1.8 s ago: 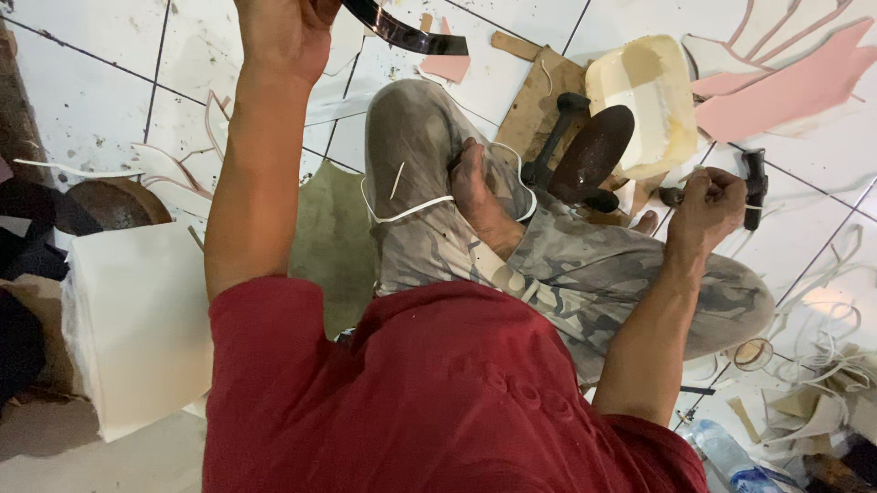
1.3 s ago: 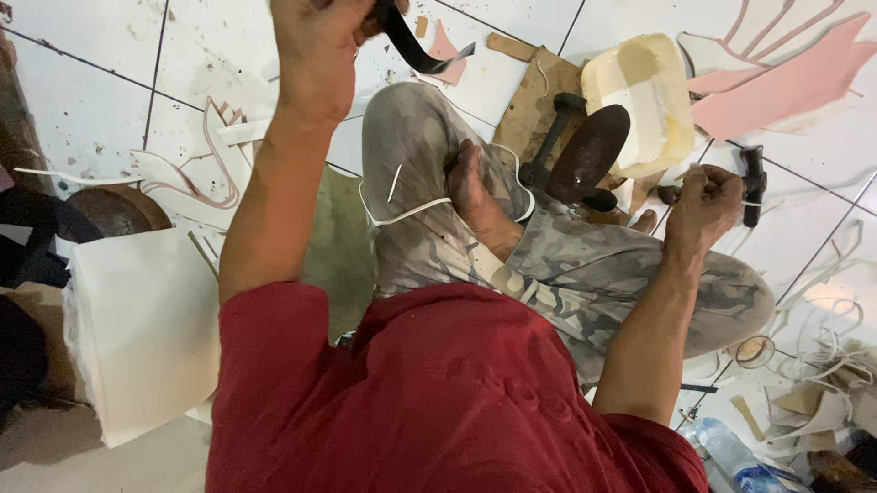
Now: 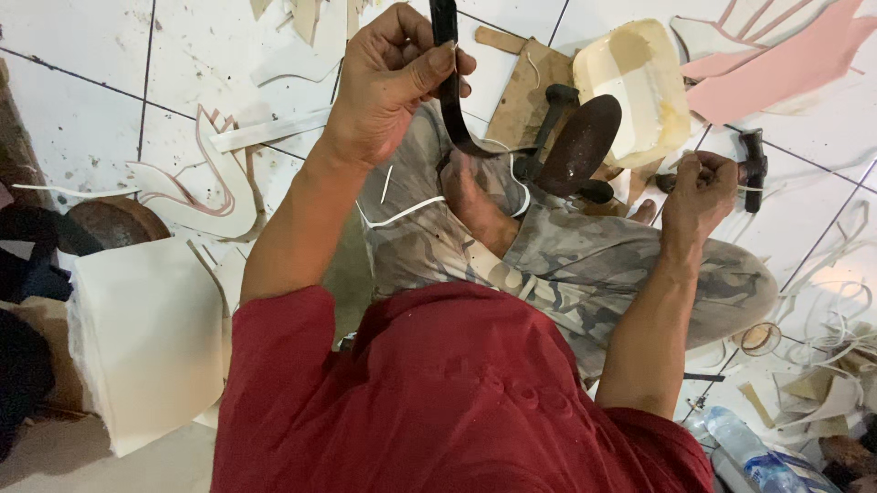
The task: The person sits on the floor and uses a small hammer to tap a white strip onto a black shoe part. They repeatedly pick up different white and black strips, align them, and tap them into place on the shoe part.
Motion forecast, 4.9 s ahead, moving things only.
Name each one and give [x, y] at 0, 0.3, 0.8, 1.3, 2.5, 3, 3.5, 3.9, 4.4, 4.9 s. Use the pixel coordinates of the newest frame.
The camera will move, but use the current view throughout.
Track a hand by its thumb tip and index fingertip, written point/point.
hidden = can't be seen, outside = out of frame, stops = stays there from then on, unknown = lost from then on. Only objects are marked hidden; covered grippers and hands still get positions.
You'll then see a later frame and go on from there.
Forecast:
black strip with white backing: [448, 75] [458, 79] [476, 59] [518, 52] [580, 93] [595, 111] [642, 117] [642, 115] [640, 124] [649, 132]
small glue applicator: [704, 171] [705, 171] [703, 169] [685, 153] hidden [659, 126] [625, 175] [617, 171] [622, 177] [638, 162]
left hand: [452, 53]/[431, 54] [463, 58]/[464, 35] [467, 88]/[493, 82] [500, 113]/[511, 83] [555, 140]/[566, 118] [576, 145]/[593, 118] [594, 166]/[641, 131] [593, 160]/[637, 125] [592, 168]/[637, 133] [608, 170]/[633, 143]
right hand: [693, 161]/[693, 160] [693, 162]/[695, 162] [693, 160]/[693, 161] [687, 156]/[687, 153] [628, 144]/[632, 148] [656, 125]/[660, 122] [628, 180]/[639, 175] [624, 179]/[632, 178] [621, 183]/[632, 180] [646, 165]/[649, 165]

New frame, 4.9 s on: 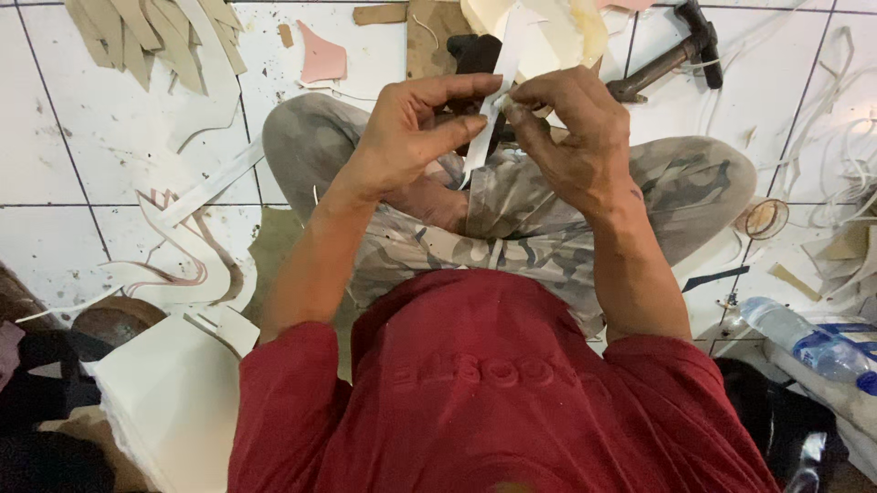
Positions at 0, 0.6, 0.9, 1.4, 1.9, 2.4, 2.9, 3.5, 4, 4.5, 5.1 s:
black strip with white backing: [507, 66] [502, 70] [484, 75] [481, 64] [488, 75] [490, 92] [489, 103] [497, 106] [495, 111] [494, 120] [486, 118]
small glue applicator: [504, 103] [491, 140] [542, 48] [531, 69] [521, 91] [488, 127] [500, 100] [520, 77] stops
left hand: [482, 121]/[497, 83] [475, 150]/[499, 72] [473, 152]/[480, 75] [466, 123]/[479, 76] [476, 120]/[494, 54] [472, 139]/[499, 63] [482, 131]/[499, 73] [492, 143]/[501, 67] [492, 144]/[507, 57] [491, 145]/[504, 67] [491, 128]/[506, 56]
right hand: [515, 103]/[516, 102] [497, 140]/[500, 138] [550, 50]/[557, 41] [550, 54]/[556, 51] [536, 89]/[538, 87] [499, 134]/[496, 125] [507, 105]/[511, 99] [528, 84]/[533, 72] [537, 82]/[531, 67] [533, 80]/[533, 76] [533, 78]/[534, 66]

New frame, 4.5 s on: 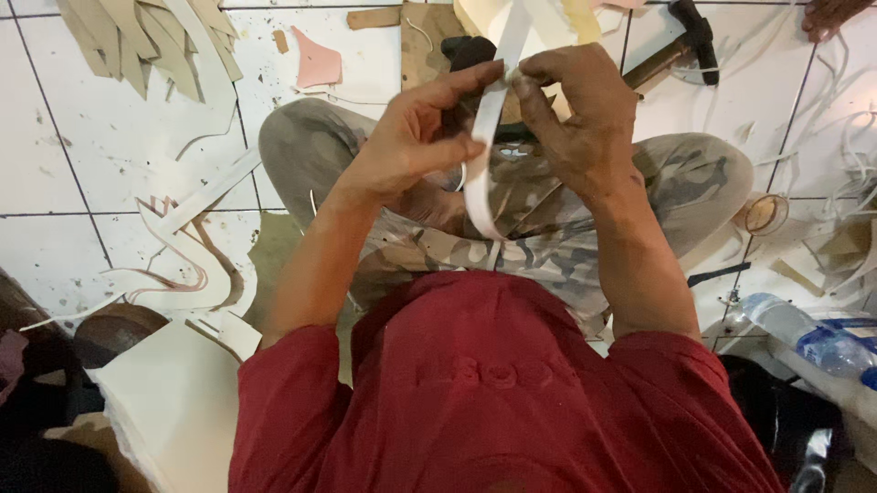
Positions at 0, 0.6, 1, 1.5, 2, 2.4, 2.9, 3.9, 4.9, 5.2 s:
black strip with white backing: [486, 120] [478, 119] [489, 106] [493, 99] [491, 98] [457, 84] [399, 85] [463, 20] [503, 43] [508, 40]
small glue applicator: [513, 75] [509, 73] [517, 71] [522, 61] [528, 58] [549, 17] [551, 39] [554, 76] [516, 90] [519, 68]
left hand: [484, 146]/[495, 67] [483, 129]/[497, 56] [481, 112]/[493, 69] [482, 126]/[490, 56] [485, 118]/[495, 39] [443, 96]/[445, 51] [358, 64]/[360, 47] [458, 66]/[458, 23] [489, 94]/[503, 36] [484, 98]/[506, 43]
right hand: [525, 80]/[524, 75] [524, 78]/[525, 66] [529, 76]/[528, 70] [534, 64]/[535, 49] [535, 68]/[544, 46] [551, 20]/[555, 8] [546, 52]/[547, 53] [557, 51]/[556, 68] [524, 94]/[527, 79] [522, 71]/[527, 58]

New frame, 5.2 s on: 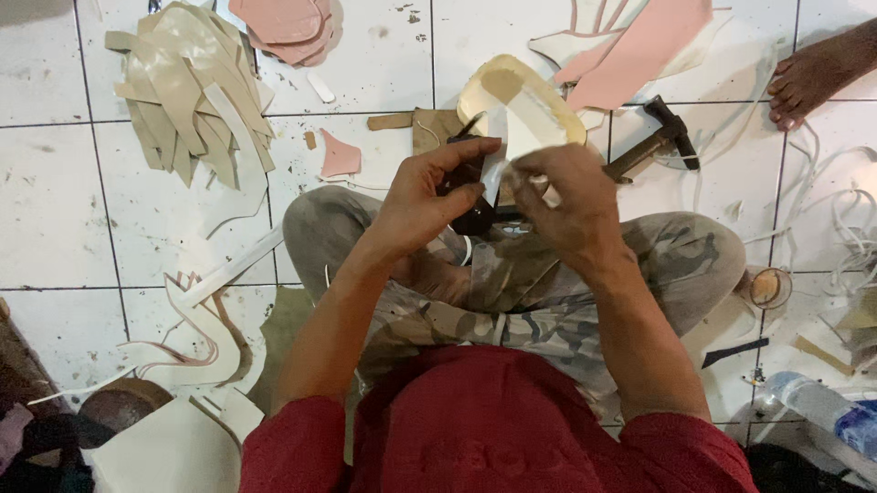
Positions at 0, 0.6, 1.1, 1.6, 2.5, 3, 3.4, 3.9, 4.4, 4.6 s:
black strip with white backing: [496, 148] [490, 160] [495, 168] [490, 184] [498, 181] [497, 180] [484, 152] [482, 163] [494, 170] [494, 170]
small glue applicator: [506, 168] [493, 202] [507, 170] [508, 170] [509, 172] [519, 157] [515, 164] [509, 174] [504, 183] [509, 182]
left hand: [479, 192]/[494, 150] [480, 191]/[496, 145] [484, 209]/[497, 155] [481, 216]/[502, 151] [495, 230]/[507, 171] [487, 221]/[500, 157] [467, 195]/[481, 157] [475, 193]/[487, 145] [483, 206]/[496, 150] [478, 208]/[495, 154]
right hand: [509, 171]/[512, 161] [502, 207]/[497, 194] [520, 171]/[516, 162] [516, 177]/[518, 169] [518, 180]/[518, 169] [527, 161]/[527, 154] [534, 137]/[534, 135] [538, 144]/[545, 140] [510, 188]/[510, 180] [520, 188]/[519, 184]

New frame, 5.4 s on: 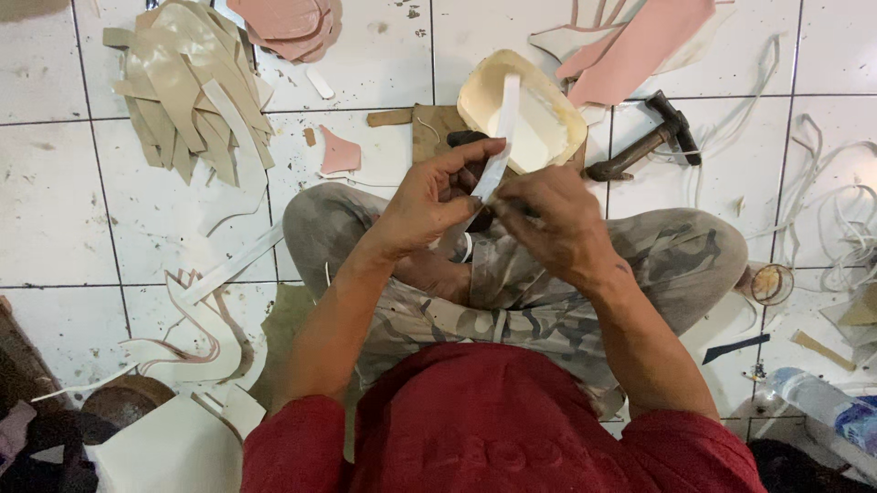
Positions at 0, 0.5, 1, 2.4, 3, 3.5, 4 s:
black strip with white backing: [495, 167] [494, 172] [495, 179] [489, 192] [489, 192] [496, 206] [211, 199]
small glue applicator: [492, 200] [506, 182] [493, 203] [508, 182] [521, 165] [537, 150] [606, 159]
left hand: [483, 201]/[498, 146] [487, 199]/[503, 155] [476, 221]/[498, 156] [488, 200]/[503, 152] [487, 206]/[505, 150] [493, 225]/[521, 153] [198, 196]/[93, 168]
right hand: [499, 202]/[499, 194] [514, 185]/[510, 182] [502, 204]/[499, 197] [518, 185]/[512, 176] [528, 167]/[529, 163] [548, 154]/[551, 143] [607, 158]/[613, 154]

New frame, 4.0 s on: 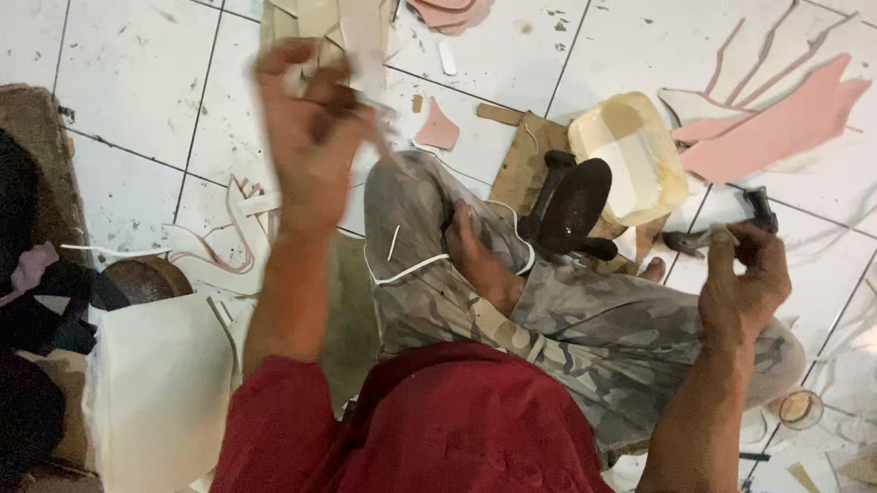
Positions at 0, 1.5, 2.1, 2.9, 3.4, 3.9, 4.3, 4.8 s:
black strip with white backing: [373, 126] [352, 145] stops
small glue applicator: [721, 231] [713, 218] [711, 209] stops
pile of beige leather pieces: [326, 27] [326, 27] [336, 31] [383, 35] [376, 35] [359, 59] stops
glossy black curved shoe piece: hidden hidden hidden outside outside [271, 1] [270, 5] outside
left hand: [372, 119]/[311, 57] [387, 100]/[375, 90] [311, 18]/[253, 18] [364, 22]/[345, 9] [340, 2]/[321, 20] [267, 25]/[280, 39] [273, 35]/[259, 30] outside
right hand: [723, 232]/[731, 230] [715, 219]/[720, 218] [713, 210]/[720, 210] [708, 210]/[716, 209] [708, 213]/[714, 214] [705, 210]/[711, 211] [703, 211]/[710, 210] [709, 211]/[717, 214]

